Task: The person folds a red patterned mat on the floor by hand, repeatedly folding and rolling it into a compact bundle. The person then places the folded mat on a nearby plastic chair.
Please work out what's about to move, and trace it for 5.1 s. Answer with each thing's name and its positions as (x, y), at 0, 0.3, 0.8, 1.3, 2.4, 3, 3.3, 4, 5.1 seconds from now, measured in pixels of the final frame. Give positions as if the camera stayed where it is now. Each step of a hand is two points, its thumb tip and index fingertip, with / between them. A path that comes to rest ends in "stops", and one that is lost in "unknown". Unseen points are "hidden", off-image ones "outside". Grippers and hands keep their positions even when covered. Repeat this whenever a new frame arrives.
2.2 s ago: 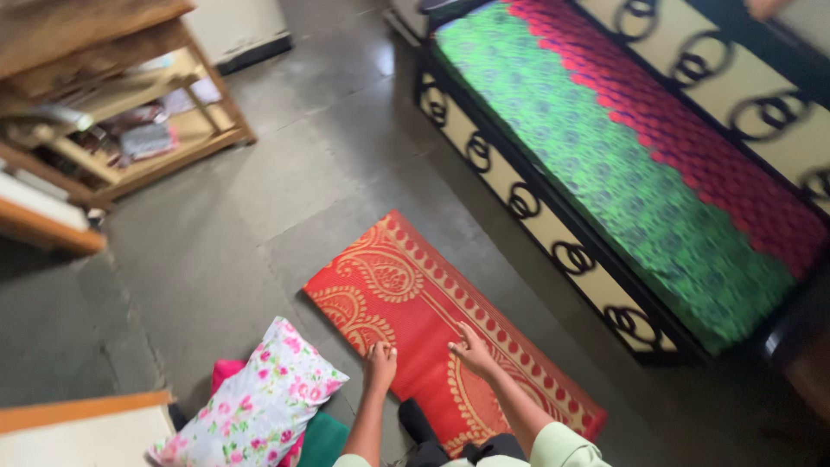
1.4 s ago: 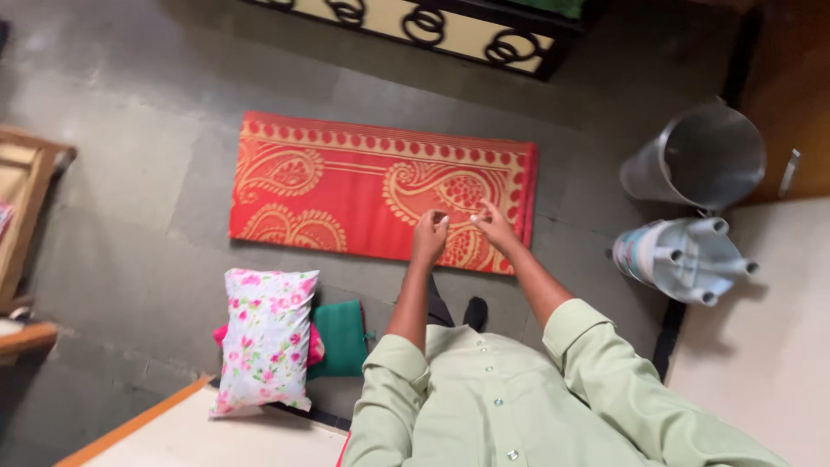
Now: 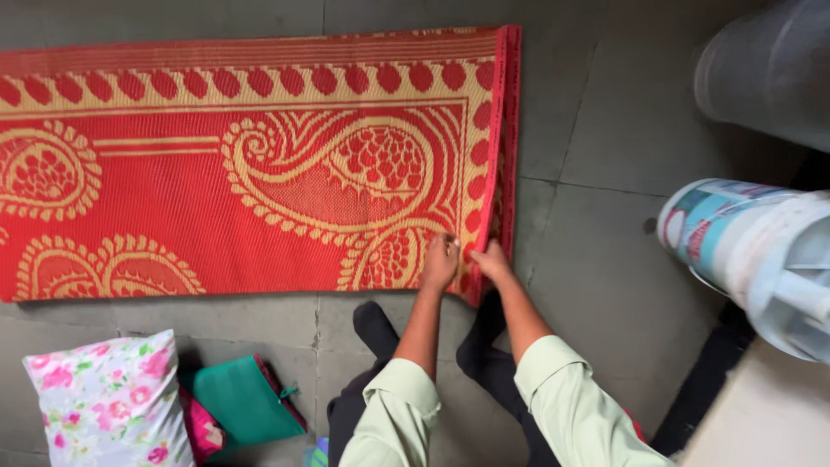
red and gold patterned mat: (253, 169) (251, 172) (255, 288) (164, 383) (137, 355) (49, 339) outside outside outside
left hand: (460, 239)/(453, 234) (418, 267)/(401, 241) outside outside outside outside outside outside unknown
right hand: (467, 244)/(476, 232) (398, 317)/(395, 305) (426, 445)/(465, 388) outside outside unknown

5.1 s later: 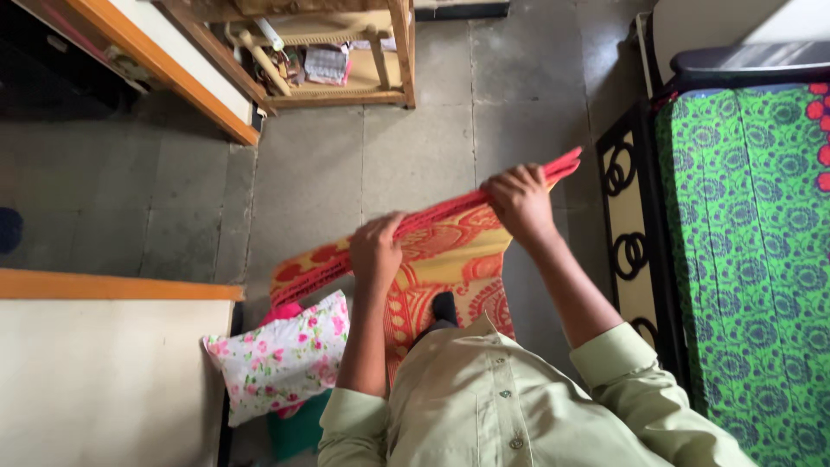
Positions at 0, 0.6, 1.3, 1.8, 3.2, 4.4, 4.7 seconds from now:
red and gold patterned mat: (441, 253) (432, 218) (443, 244) (430, 276) outside outside outside
left hand: (392, 236)/(402, 212) (397, 196)/(400, 179) (444, 188)/(445, 173) (431, 255)/(437, 244) outside outside outside
right hand: (489, 198)/(485, 186) (486, 178)/(519, 132) (481, 196)/(484, 203) (473, 244)/(470, 239) outside outside outside

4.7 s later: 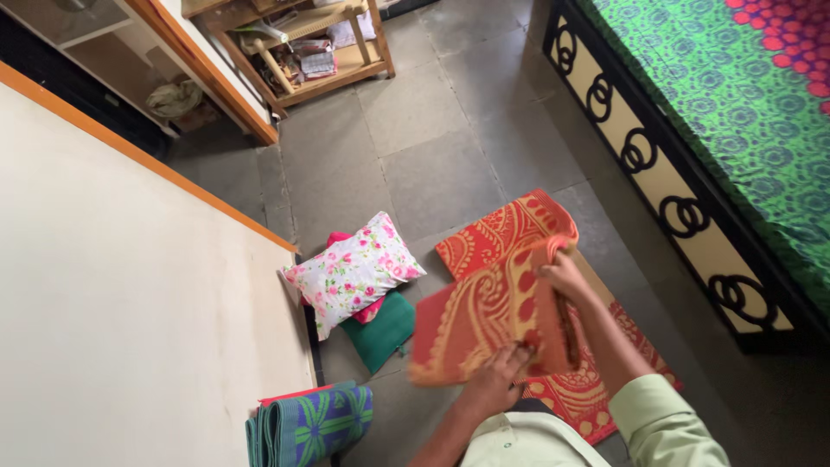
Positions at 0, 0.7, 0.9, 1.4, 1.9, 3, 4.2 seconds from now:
red and gold patterned mat: (506, 311) (558, 320) (582, 291) (617, 269) (617, 253) (606, 233) (580, 246)
left hand: (526, 389)/(530, 351) (543, 331)/(549, 316) (599, 340)/(599, 347) (590, 293)/(593, 285) (585, 263)/(595, 255) (567, 291)/(559, 277) (521, 296)/(533, 269)
right hand: (537, 271)/(536, 263) (559, 387)/(555, 381) (582, 386)/(577, 382) (623, 343)/(623, 306) (621, 321)/(602, 294) (591, 296)/(566, 273) (539, 297)/(521, 264)

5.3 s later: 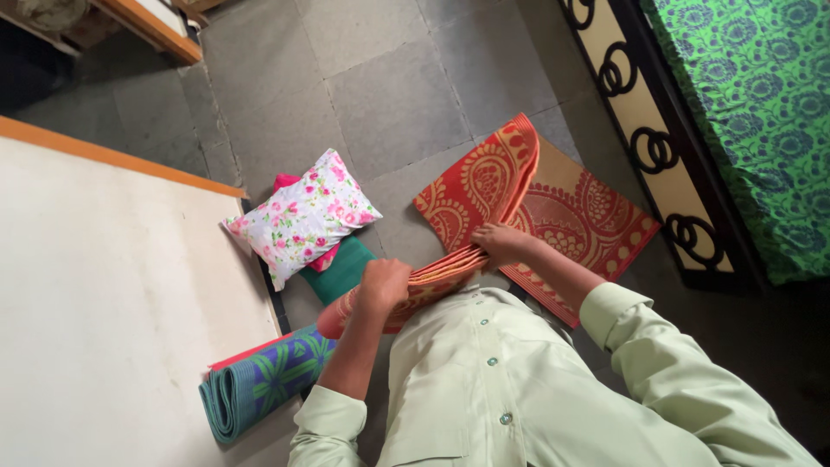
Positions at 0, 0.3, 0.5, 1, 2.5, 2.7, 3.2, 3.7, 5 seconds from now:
red and gold patterned mat: (508, 210) (503, 210) (496, 216) (492, 218) (486, 235) (483, 226) (505, 212) (485, 228) (648, 309)
left hand: (399, 286)/(403, 282) (386, 293)/(389, 294) (379, 302)/(382, 296) (395, 289)/(398, 289) (472, 267)/(456, 232) (469, 256)/(448, 234) (470, 264)/(451, 240) (453, 281)/(456, 262) (565, 268)/(588, 246)
right hand: (486, 275)/(472, 242) (484, 279)/(455, 243) (474, 293)/(454, 250) (463, 267)/(456, 247) (492, 202)/(472, 182) (491, 219)/(492, 208) (463, 265)/(479, 242) (508, 267)/(499, 210) (620, 357)/(636, 328)

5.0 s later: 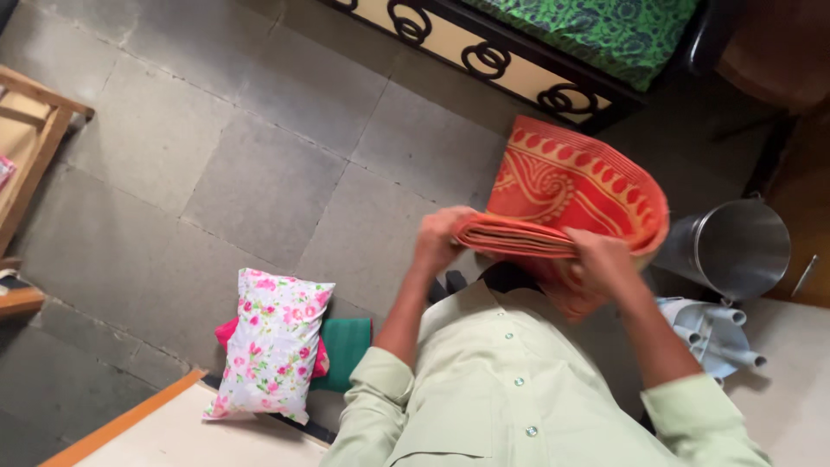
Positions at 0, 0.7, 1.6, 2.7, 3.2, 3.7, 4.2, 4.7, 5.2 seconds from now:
red and gold patterned mat: (558, 214) (398, 170) (400, 121) (384, 169) (385, 174) (386, 175) (395, 170) (403, 128) (418, 142)
left hand: (478, 239)/(477, 211) (373, 193)/(370, 184) (343, 174)/(334, 153) (393, 201)/(364, 179) (387, 188)/(370, 172) (382, 189)/(382, 169) (391, 188)/(379, 158) (387, 126)/(332, 113) (369, 133)/(324, 130)
right hand: (574, 262)/(564, 231) (414, 175)/(403, 155) (383, 154)/(369, 138) (403, 157)/(399, 151) (399, 169)/(391, 158) (399, 173)/(384, 160) (408, 161)/(389, 156) (350, 89)/(331, 97) (352, 114)/(347, 121)

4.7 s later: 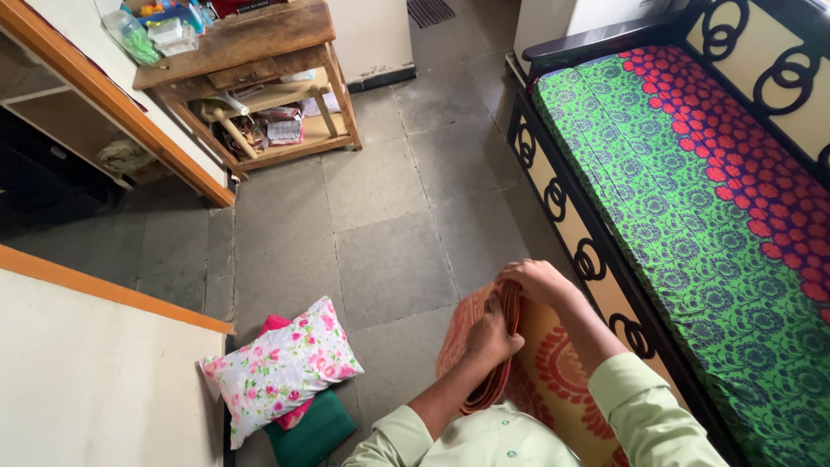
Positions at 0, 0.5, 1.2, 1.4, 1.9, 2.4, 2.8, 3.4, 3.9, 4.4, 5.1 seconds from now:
red and gold patterned mat: (525, 350) (527, 373) (525, 373) (529, 367) (519, 363) (471, 305) (431, 292) (378, 295) (403, 307) (448, 296) (462, 278)
left hand: (516, 337)/(488, 289) (498, 328)/(471, 291) (505, 377)/(509, 338) (507, 371)/(500, 333) (507, 365)/(494, 325) (438, 301)/(418, 273) (350, 298)/(328, 285) (311, 340)/(273, 341) (387, 342)/(351, 339) (426, 361)/(397, 328) (424, 350)/(422, 338)
right hand: (516, 287)/(498, 279) (500, 303)/(492, 303) (537, 338)/(527, 310) (546, 338)/(549, 341) (516, 357)/(541, 345) (458, 297)/(473, 257) (492, 301)/(518, 252) (447, 204)/(445, 196) (410, 324)/(386, 265) (437, 347)/(428, 321) (450, 335)/(438, 323)

